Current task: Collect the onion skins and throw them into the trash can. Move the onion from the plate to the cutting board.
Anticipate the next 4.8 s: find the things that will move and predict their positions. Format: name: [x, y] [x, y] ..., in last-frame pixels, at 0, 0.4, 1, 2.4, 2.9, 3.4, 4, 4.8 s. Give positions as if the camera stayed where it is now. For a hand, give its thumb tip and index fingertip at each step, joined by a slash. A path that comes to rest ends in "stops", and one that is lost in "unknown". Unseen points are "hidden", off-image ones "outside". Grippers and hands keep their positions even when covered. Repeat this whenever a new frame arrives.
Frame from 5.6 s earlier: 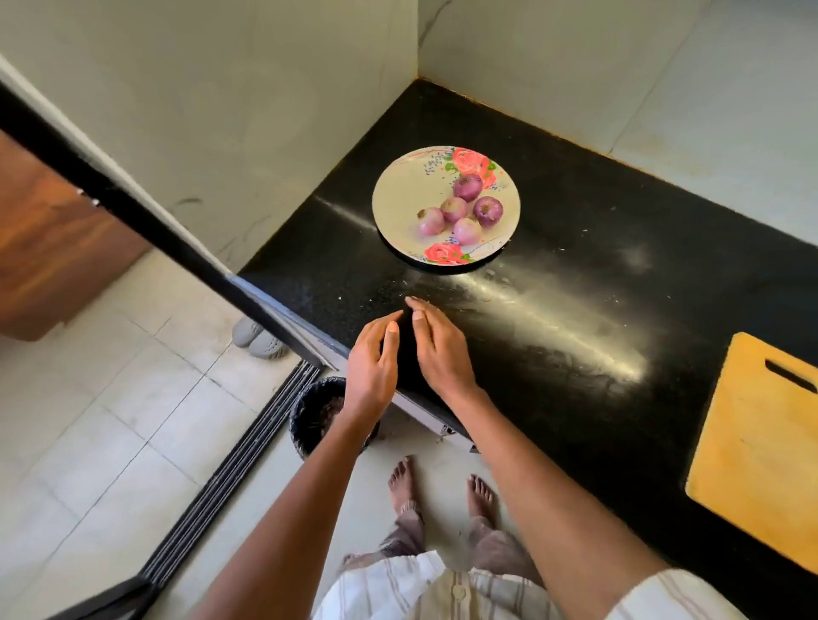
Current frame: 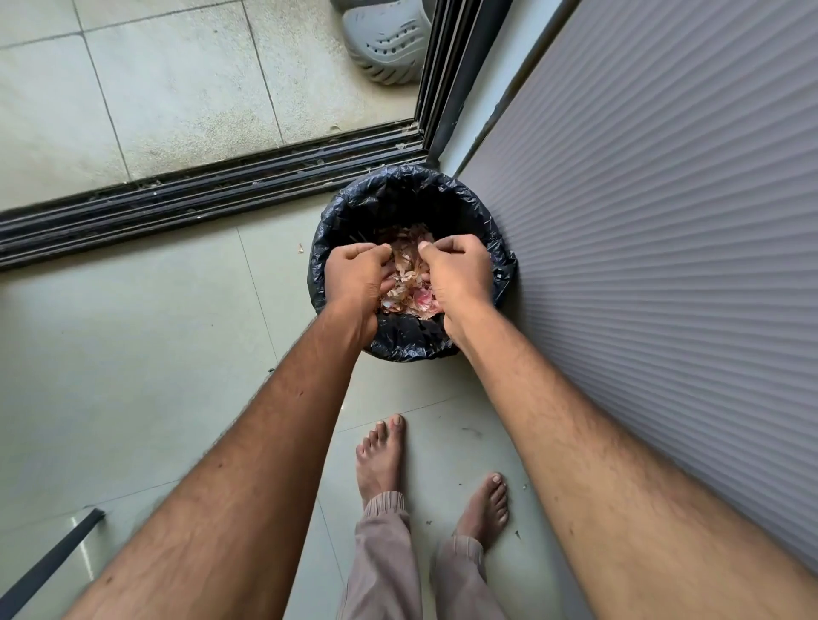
right hand: [421, 244]/[426, 244] [409, 277]/[420, 247] [413, 277]/[421, 244] unknown

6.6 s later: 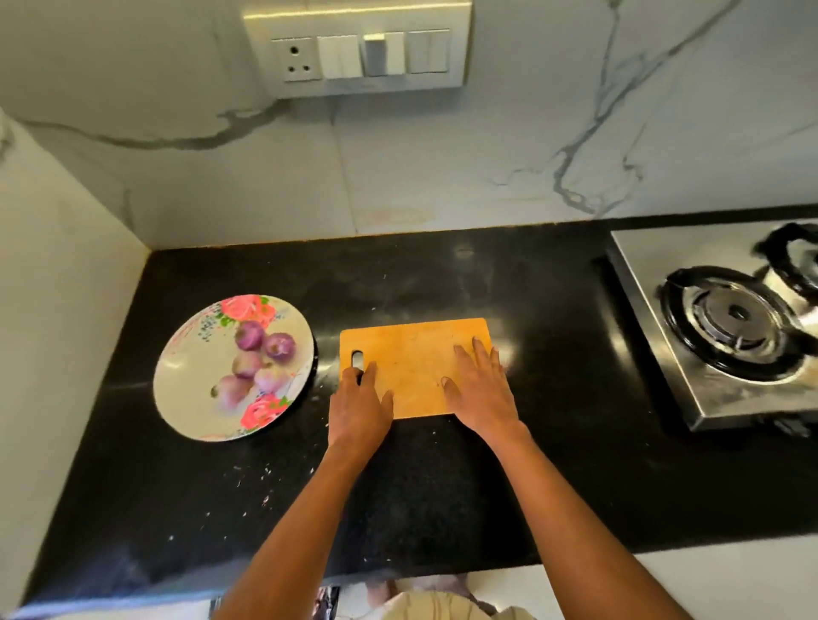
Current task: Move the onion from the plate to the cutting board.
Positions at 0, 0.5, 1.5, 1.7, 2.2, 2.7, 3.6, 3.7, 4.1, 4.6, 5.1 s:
yellow cutting board: [417, 367] [399, 369] stops
pale pink onion: [231, 390] [231, 390] [236, 393] [228, 394] [346, 352] [390, 346] stops
pale lilac onion: [271, 378] [271, 378] [269, 382] [264, 381] [392, 336] [426, 340] stops
pinkish tan onion: [248, 364] [248, 364] [248, 364] [248, 364] [248, 364] [248, 364] [248, 364] [248, 364] [248, 364] [250, 368] [271, 365]
dark purple onion: [279, 346] [279, 346] [279, 346] [279, 346] [279, 346] [279, 346] [279, 346] [279, 346] [279, 346] [281, 349] [304, 331]
left hand: [388, 389]/[368, 361] [372, 389]/[351, 359] [234, 406]/[216, 383] [225, 396]/[214, 384] [351, 362]/[341, 342] [400, 351]/[390, 329] [399, 353]/[385, 327] [398, 352]/[385, 326] [368, 336]/[360, 315] [251, 378]/[227, 356] [274, 369]/[254, 349]
right hand: [445, 377]/[461, 342] [426, 375]/[440, 340] [262, 400]/[249, 370] [255, 397]/[244, 370] [375, 342]/[387, 323] [418, 347]/[425, 323] [415, 356]/[425, 320] [416, 357]/[424, 319] [400, 331]/[407, 300] [271, 372]/[264, 333] [285, 350]/[285, 318]

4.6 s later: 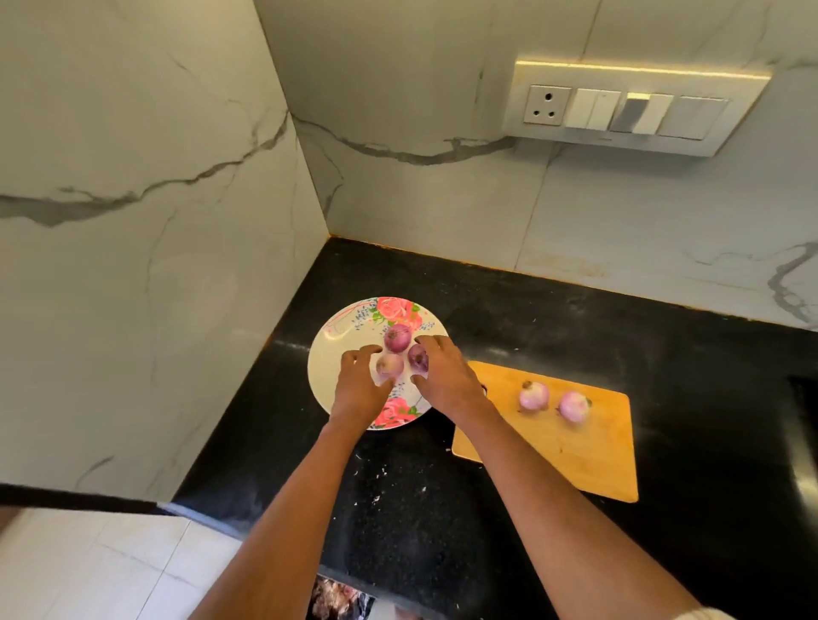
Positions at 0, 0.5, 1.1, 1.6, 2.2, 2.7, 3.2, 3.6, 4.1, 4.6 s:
pinkish tan onion: [389, 366] [407, 368] [516, 422] [521, 426] [527, 425] stops
dark purple onion: [419, 358] [445, 349] [555, 428] [551, 428] [555, 430] [567, 432] [567, 432] [567, 432] hidden hidden
magenta onion: [397, 337] [397, 337] [397, 337] [397, 337] [397, 337] [397, 337] [388, 340] [414, 345] [496, 404] [499, 400]
left hand: [394, 376]/[380, 348] [417, 376]/[405, 352] [525, 440]/[519, 408] [526, 445]/[519, 409] [528, 441]/[519, 407] [427, 372]/[419, 353] [359, 367]/[352, 350] [384, 362]/[379, 347] [474, 398]/[480, 390] [503, 421]/[492, 389]
right hand: [414, 379]/[418, 341] [433, 363]/[443, 335] [547, 445]/[564, 415] [547, 449]/[568, 415] [548, 447]/[576, 416] [468, 378]/[479, 345] [384, 361]/[378, 326] [405, 359]/[408, 330] [486, 417]/[490, 387] [518, 425]/[529, 369]

